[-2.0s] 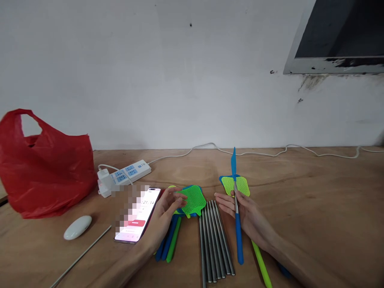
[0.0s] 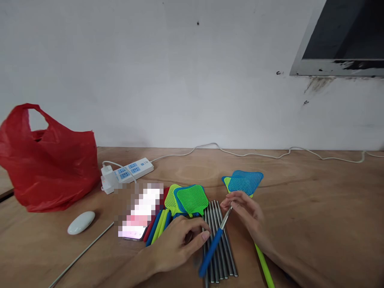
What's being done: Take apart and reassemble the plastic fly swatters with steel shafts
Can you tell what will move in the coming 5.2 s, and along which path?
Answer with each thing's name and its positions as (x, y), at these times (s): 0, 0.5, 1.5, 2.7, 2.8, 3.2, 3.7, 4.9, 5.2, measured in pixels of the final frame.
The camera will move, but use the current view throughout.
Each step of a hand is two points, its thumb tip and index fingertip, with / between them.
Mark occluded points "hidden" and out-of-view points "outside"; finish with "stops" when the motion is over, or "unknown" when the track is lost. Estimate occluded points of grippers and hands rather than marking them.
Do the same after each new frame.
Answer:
blue fly swatter with steel shaft: (227, 214) (247, 214) (247, 213) (257, 226) stops
green plastic handle: (175, 251) (175, 251) (175, 251) (175, 251) (175, 251) (175, 251) (184, 240) (191, 226) (192, 230)
telescopic steel shaft: (228, 241) (228, 241) (228, 241) (228, 241) (228, 241) (231, 238) (232, 236) (230, 202) (231, 205)
left hand: (211, 234)/(210, 243) (197, 212)/(194, 223) (193, 211)/(192, 220) (186, 208)/(182, 214) (187, 210)/(179, 221) (188, 215)/(179, 224) (189, 225)/(182, 233) (202, 224)/(196, 227) (205, 230)/(196, 230)
right hand: (232, 201)/(229, 199) (237, 202)/(237, 203) (240, 205)/(231, 198) (228, 220)/(227, 222) (228, 223)/(228, 225) (233, 228)/(231, 226) (232, 224)/(230, 222) (238, 195)/(232, 198) (237, 199)/(232, 199)

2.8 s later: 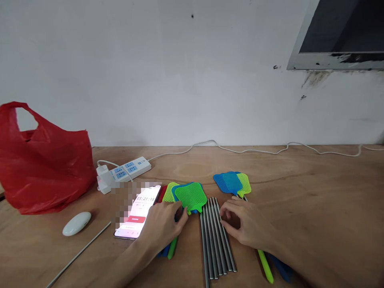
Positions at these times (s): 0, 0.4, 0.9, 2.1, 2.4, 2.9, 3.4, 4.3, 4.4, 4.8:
green mesh swatter head: (191, 196) (191, 196) (191, 196) (191, 196) (191, 196) (191, 196) (191, 196) (191, 197) (192, 204) (192, 207)
green plastic handle: (173, 247) (173, 247) (182, 238) (187, 224) (189, 227) (192, 231) (201, 217) (262, 236) (260, 238) (261, 239)
telescopic steel shaft: (226, 235) (229, 235) (230, 232) (227, 198) (228, 201) (226, 208) (234, 196) (243, 191) (239, 192) (236, 194)
left hand: (185, 207)/(177, 219) (186, 212)/(177, 222) (188, 223)/(180, 231) (200, 221)/(194, 225) (202, 227)/(194, 228) (204, 231)/(196, 232) (197, 226)/(196, 223) (196, 216)/(198, 203) (196, 217)/(196, 208) (195, 222)/(191, 209)
right hand: (227, 220)/(226, 222) (232, 224)/(229, 222) (231, 220)/(229, 218) (235, 191)/(230, 195) (234, 195)/(230, 195) (226, 207)/(226, 204) (242, 186)/(235, 192) (240, 182)/(241, 198) (237, 185)/(237, 200) (234, 188)/(234, 205)

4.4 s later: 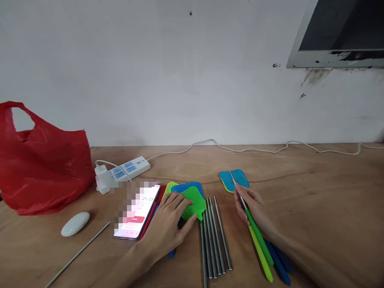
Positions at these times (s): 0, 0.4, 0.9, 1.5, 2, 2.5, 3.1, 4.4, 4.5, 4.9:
green mesh swatter head: (191, 203) (191, 206) (191, 208) (188, 203) (189, 201) (186, 196) (188, 197) (244, 182) (251, 188) (243, 186)
green plastic handle: (259, 238) (260, 239) (261, 239) (269, 250) (271, 250) (270, 247) (270, 252) (187, 234) (185, 225) (183, 212)
telescopic steel shaft: (238, 191) (235, 193) (234, 198) (221, 224) (224, 223) (225, 219) (226, 222) (216, 205) (215, 206) (209, 200)
left hand: (195, 216)/(195, 208) (195, 221)/(190, 209) (192, 224)/(189, 207) (193, 211)/(185, 199) (194, 209)/(184, 199) (179, 191)/(173, 186) (185, 195)/(180, 181) (203, 219)/(202, 222) (202, 217)/(202, 220) (195, 209)/(197, 209)
right hand: (236, 184)/(237, 200) (233, 187)/(233, 204) (230, 189)/(228, 205) (217, 225)/(211, 234) (219, 222)/(216, 235) (220, 219)/(216, 230) (217, 217)/(210, 228) (224, 203)/(215, 203) (223, 203)/(215, 205) (218, 219)/(222, 228)

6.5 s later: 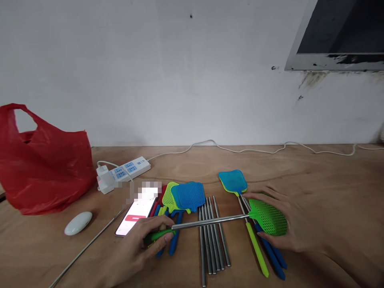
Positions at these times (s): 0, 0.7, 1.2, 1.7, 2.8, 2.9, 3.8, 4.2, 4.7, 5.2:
green mesh swatter head: (268, 217) (266, 218) (243, 222) (242, 215) (252, 214) (254, 215) (236, 219) (269, 202) (239, 194) (220, 185)
green plastic handle: (156, 236) (156, 234) (173, 236) (179, 230) hidden hidden (146, 251) (159, 254) (175, 258) (175, 259)
telescopic steel shaft: (211, 222) (210, 223) (206, 230) (208, 222) (208, 230) (210, 231) (189, 235) (176, 233) (190, 212) (189, 212)
left hand: (170, 234)/(173, 229) (170, 232)/(173, 231) (186, 236)/(185, 241) (195, 229)/(195, 231) (190, 237)/(184, 251) (191, 238)/(185, 253) (213, 234)/(211, 240) (190, 221)/(184, 238) (201, 202)/(199, 210) (198, 206)/(196, 210)
right hand: (259, 228)/(244, 197) (258, 231)/(242, 198) (237, 234)/(221, 203) (235, 227)/(221, 200) (236, 221)/(228, 202) (237, 221)/(229, 203) (235, 206)/(232, 209) (266, 186)/(265, 185) (239, 188)/(238, 182) (228, 181)/(230, 187)

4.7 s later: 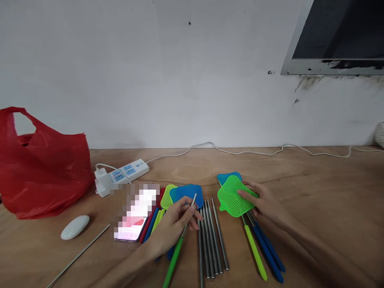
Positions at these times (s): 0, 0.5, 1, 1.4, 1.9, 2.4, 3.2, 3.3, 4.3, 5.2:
green mesh swatter head: (237, 196) (218, 188) (222, 187) (224, 186) (223, 181) (220, 184) (230, 198) (229, 199) (236, 194) (239, 192)
green plastic handle: (173, 262) (170, 263) (175, 264) (178, 262) (174, 259) (163, 258) hidden hidden (179, 226) (182, 219)
telescopic steel shaft: (188, 214) (187, 215) (190, 212) (191, 211) (192, 211) (193, 213) (199, 222) (198, 221) (204, 212) (207, 207)
left hand: (200, 204)/(197, 212) (196, 209)/(195, 212) (197, 212)/(197, 215) (197, 211)/(195, 220) (197, 211)/(197, 221) (198, 212)/(201, 221) (204, 224)/(204, 235) (204, 224)/(203, 235) (193, 225)/(198, 223) (192, 218)/(189, 228)
right hand: (237, 190)/(237, 184) (226, 183)/(229, 190) (233, 181)/(235, 188) (235, 179)/(236, 187) (236, 181)/(236, 186) (233, 186)/(234, 191) (228, 203)/(226, 200) (227, 205)/(225, 202) (232, 197)/(231, 198) (235, 194)/(235, 199)

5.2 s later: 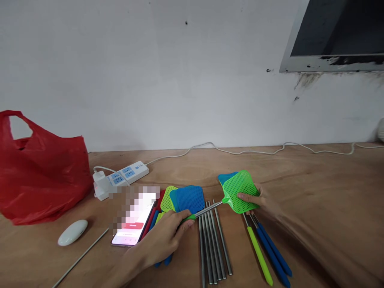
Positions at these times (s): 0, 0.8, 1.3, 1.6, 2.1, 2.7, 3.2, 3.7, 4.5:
green mesh swatter head: (241, 192) (240, 186) (227, 175) (229, 178) (223, 185) stops
green plastic handle: (182, 222) (192, 239) (249, 253) (249, 252) (253, 258) stops
telescopic steel shaft: (208, 209) (215, 213) (238, 212) (237, 210) (239, 220) stops
blue plastic handle: (167, 259) (167, 259) (167, 259) (167, 259) (180, 246) (185, 242) (190, 232) (191, 234) (209, 237)
telescopic steel shaft: (222, 238) (222, 238) (222, 238) (222, 238) (222, 238) (224, 236) (228, 212) (225, 203) (232, 201)
left hand: (192, 220)/(190, 231) (203, 231)/(202, 249) (180, 204)/(175, 214) (180, 209)/(171, 218) (189, 234)/(180, 240) (188, 245)/(182, 248) (196, 234)/(190, 235) (198, 236)/(193, 235) (199, 226)/(198, 225)
right hand: (237, 195)/(237, 200) (226, 200)/(220, 199) (228, 192)/(231, 196) (232, 199)/(235, 197) (224, 222)/(222, 221) (225, 226)/(222, 223) (226, 205)/(228, 187) (232, 190)/(228, 197) (230, 200)/(225, 210)

